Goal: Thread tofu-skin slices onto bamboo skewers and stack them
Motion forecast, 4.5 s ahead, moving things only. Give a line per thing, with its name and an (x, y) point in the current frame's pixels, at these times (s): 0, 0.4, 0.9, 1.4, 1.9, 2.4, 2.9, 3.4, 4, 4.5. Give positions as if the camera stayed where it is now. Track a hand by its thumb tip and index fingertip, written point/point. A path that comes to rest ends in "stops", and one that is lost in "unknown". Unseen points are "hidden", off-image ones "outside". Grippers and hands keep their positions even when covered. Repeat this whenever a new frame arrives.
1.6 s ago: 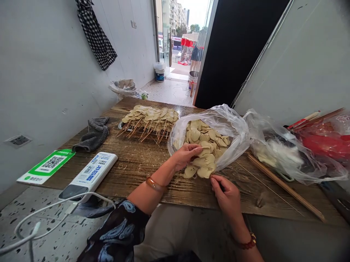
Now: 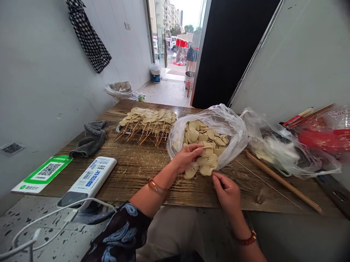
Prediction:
bamboo skewer with tofu-skin slices: (208, 163) (221, 158) (219, 158) (216, 158) (205, 166) stops
tofu-skin slice: (207, 150) (222, 149) (219, 149) (216, 150) hidden hidden hidden hidden hidden hidden
tofu-skin slice: hidden hidden (204, 146) (198, 145) (193, 139) (194, 140) (194, 140) (196, 141) (197, 143) (198, 144)
left hand: (203, 149)/(205, 149) (195, 145)/(196, 144) (201, 152)/(204, 147) (196, 143)/(198, 144) (193, 139)/(193, 137) (193, 139)/(192, 137) (196, 140)/(193, 139) (196, 141)/(193, 140) stops
right hand: (214, 177)/(210, 175) (225, 175)/(221, 172) (223, 175)/(217, 172) (220, 175)/(216, 172) (213, 181)/(208, 179) stops

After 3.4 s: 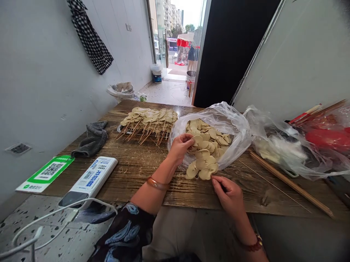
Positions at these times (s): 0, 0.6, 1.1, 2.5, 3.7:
tofu-skin slice: (196, 140) (198, 143) (199, 144) (201, 148) (204, 143)
left hand: (196, 141)/(194, 139) (196, 142)/(194, 141) (197, 142)/(195, 141) (202, 144)/(203, 144) (200, 140)/(205, 142)

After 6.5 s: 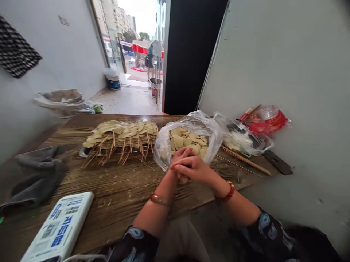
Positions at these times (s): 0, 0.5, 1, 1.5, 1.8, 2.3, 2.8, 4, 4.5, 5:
thin bamboo skewer: (241, 167) (233, 165) (226, 164) (235, 176) (223, 195) (223, 200) (224, 200) (220, 194) stops
oval tofu-skin slice: (188, 175) (188, 175) (188, 175) (188, 175) (188, 175) (188, 174) (184, 168) stops
right hand: (175, 167)/(169, 170) (232, 161)/(231, 158) (232, 167)/(234, 171) (231, 165)/(226, 164) (209, 167)/(205, 167) (211, 167)/(205, 167) (211, 168)/(205, 168) (209, 168)/(203, 169) stops

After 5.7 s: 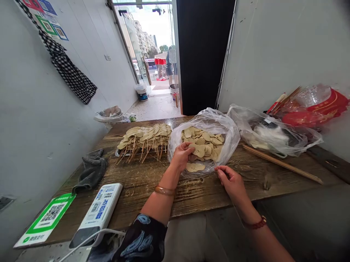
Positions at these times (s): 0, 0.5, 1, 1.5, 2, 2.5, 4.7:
thin bamboo skewer: (229, 195) (209, 177) (207, 177) (210, 179) (211, 180) (210, 180) (224, 152)
right hand: (218, 170)/(215, 170) (206, 170)/(203, 170) (205, 173)/(201, 173) (207, 172)/(203, 171) (208, 172)/(204, 171) (207, 173)/(204, 170) (205, 166)/(194, 155)

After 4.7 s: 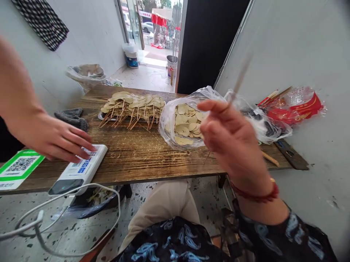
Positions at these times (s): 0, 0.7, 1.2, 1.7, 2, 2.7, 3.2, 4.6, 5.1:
thin bamboo skewer: (229, 106) (223, 150) (222, 162) (212, 163) (211, 165) (208, 166) (209, 167) (209, 169) (209, 170)

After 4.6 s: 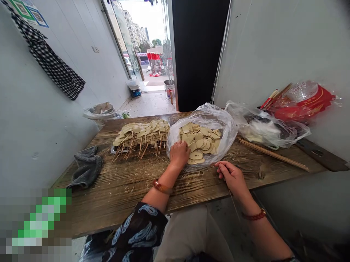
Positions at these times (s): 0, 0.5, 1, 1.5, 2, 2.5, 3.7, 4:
thin bamboo skewer: (229, 191) (230, 191) (230, 191) (230, 190) (230, 189) (230, 189) (214, 169) (224, 168)
tofu-skin slice: hidden hidden hidden hidden (194, 148) (195, 146) (185, 145) (186, 144)
left hand: (188, 150)/(187, 148) (187, 148)/(187, 148) (188, 149)/(188, 148) (188, 146)/(189, 147) (192, 149)/(194, 147) (192, 145)/(192, 147) (185, 143)/(184, 145) (185, 142)/(185, 143)
right hand: (220, 165)/(215, 166) (220, 165)/(215, 165) (220, 165)/(215, 166) (221, 165)/(216, 165) (221, 165)/(216, 165) (220, 165)/(215, 166) (200, 146)/(200, 149) (209, 145)/(206, 146)

